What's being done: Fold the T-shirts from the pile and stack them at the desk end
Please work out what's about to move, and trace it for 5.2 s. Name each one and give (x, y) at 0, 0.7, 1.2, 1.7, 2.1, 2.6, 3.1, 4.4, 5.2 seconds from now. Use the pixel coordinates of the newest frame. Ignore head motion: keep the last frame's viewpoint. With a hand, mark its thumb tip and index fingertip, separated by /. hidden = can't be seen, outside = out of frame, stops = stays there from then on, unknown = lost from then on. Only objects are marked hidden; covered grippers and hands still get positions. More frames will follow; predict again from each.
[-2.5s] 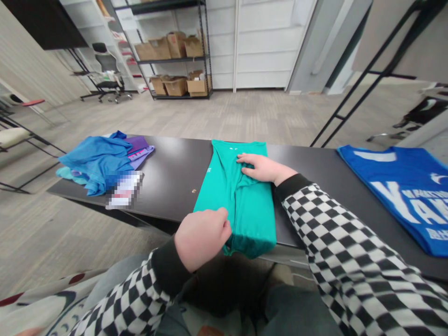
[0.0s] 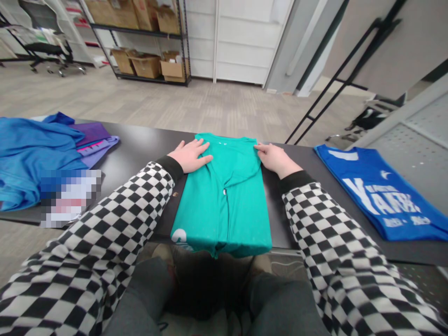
left hand: (212, 157)/(209, 143) (206, 149)/(205, 139) (195, 146)/(193, 140) (202, 142)/(201, 144) (198, 140)/(194, 144) (201, 130)/(201, 134) (202, 129)/(201, 126) (243, 168)/(233, 167) (247, 184)/(248, 162)

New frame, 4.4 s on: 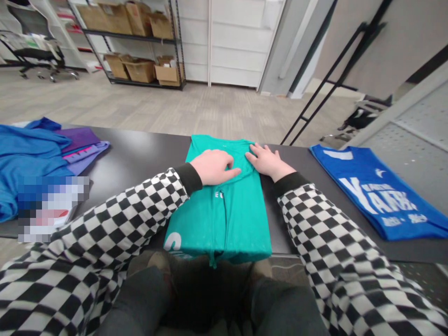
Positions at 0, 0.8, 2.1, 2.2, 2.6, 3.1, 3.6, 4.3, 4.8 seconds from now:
teal green T-shirt: (221, 202) (220, 202) (220, 204) (220, 207) (221, 206) (220, 214) (220, 225) (214, 316) (219, 262)
left hand: (238, 171)/(228, 170) (242, 187)/(243, 164) (188, 255)/(184, 243) (189, 253)/(184, 244) (197, 263)/(192, 259) (203, 292)/(198, 277) (189, 312)/(186, 297) outside outside
right hand: (245, 153)/(247, 146) (245, 154)/(247, 146) (269, 260)/(268, 272) (249, 260)/(253, 265) (226, 258)/(229, 248) (226, 291)/(231, 276) (236, 318)/(238, 311) outside outside

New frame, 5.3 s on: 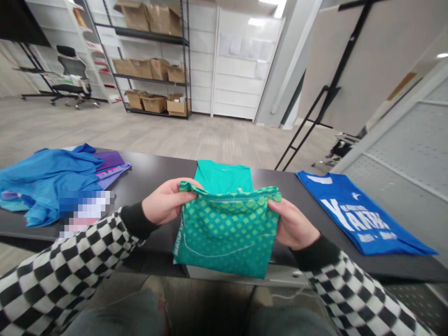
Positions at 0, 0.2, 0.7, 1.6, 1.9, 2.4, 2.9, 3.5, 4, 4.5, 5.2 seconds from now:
teal green T-shirt: (225, 224) (224, 207) (222, 204) (222, 204) (221, 201) (222, 208) (224, 245) outside (226, 243) (225, 226) (226, 216)
left hand: (197, 196)/(199, 193) (209, 158)/(211, 156) (205, 164)/(200, 156) (218, 180)/(213, 166) (212, 186)/(213, 172) (183, 253)/(204, 237) (160, 312)/(176, 303) outside (195, 201)/(190, 199) (204, 187)/(200, 187) (207, 171)/(205, 171)
right hand: (265, 201)/(251, 199) (250, 162)/(241, 165) (244, 169)/(247, 164) (231, 178)/(240, 169) (233, 188)/(234, 171) (252, 259)/(237, 238) (290, 319)/(272, 308) outside (278, 218)/(275, 219) (255, 196)/(256, 198) (248, 177)/(249, 178)

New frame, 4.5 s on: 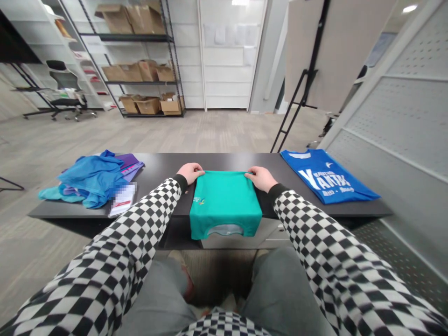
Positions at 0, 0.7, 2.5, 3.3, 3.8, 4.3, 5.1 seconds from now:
teal green T-shirt: (225, 202) (227, 196) (219, 188) (232, 188) (246, 188) (247, 189) (241, 181)
left hand: (205, 173)/(202, 174) (206, 161)/(205, 161) (202, 220)/(204, 216) (208, 216)/(215, 201) (225, 219)/(235, 209) (225, 219)/(238, 212) (221, 169)/(220, 172)
right hand: (246, 175)/(247, 176) (241, 161)/(242, 162) (253, 183)/(251, 186) (237, 234)/(235, 208) (280, 212)/(271, 199) (285, 223)/(274, 208) (264, 168)/(262, 172)

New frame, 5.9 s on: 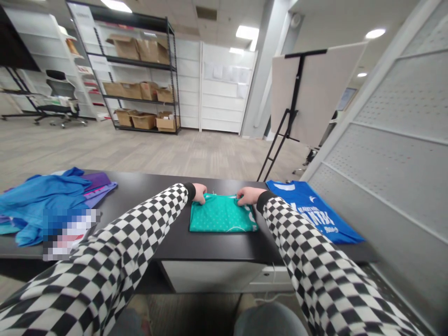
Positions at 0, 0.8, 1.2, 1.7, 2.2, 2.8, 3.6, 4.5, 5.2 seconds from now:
teal green T-shirt: (223, 214) (222, 213) (222, 214) (223, 214) (232, 206) (300, 182) (304, 190) (295, 192) (305, 208)
left hand: (201, 203)/(204, 197) (199, 201)/(201, 197) (200, 200)/(202, 196) (202, 203)/(200, 198) (213, 194)/(210, 190) (281, 177)/(277, 174) (292, 183)/(285, 179) (275, 183)/(274, 182) (313, 236)/(308, 237)
right hand: (240, 205)/(239, 203) (239, 205)/(241, 204) (238, 205)/(241, 205) (238, 208)/(241, 205) (257, 202)/(260, 200) (324, 175)/(330, 174) (324, 181)/(329, 179) unknown

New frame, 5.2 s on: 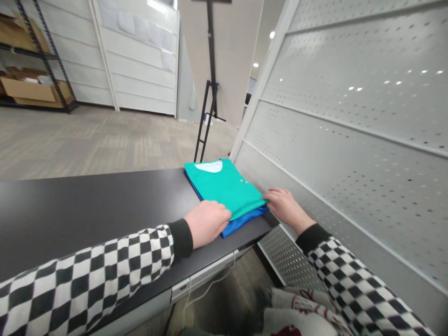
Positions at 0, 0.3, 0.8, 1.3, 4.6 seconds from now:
left hand: (227, 220)/(223, 224) (225, 229)/(222, 232) (235, 218)/(228, 214) (211, 186)/(202, 173) unknown
right hand: (268, 201)/(262, 200) (270, 208)/(265, 207) (268, 200)/(261, 199) (223, 193)/(233, 182) unknown

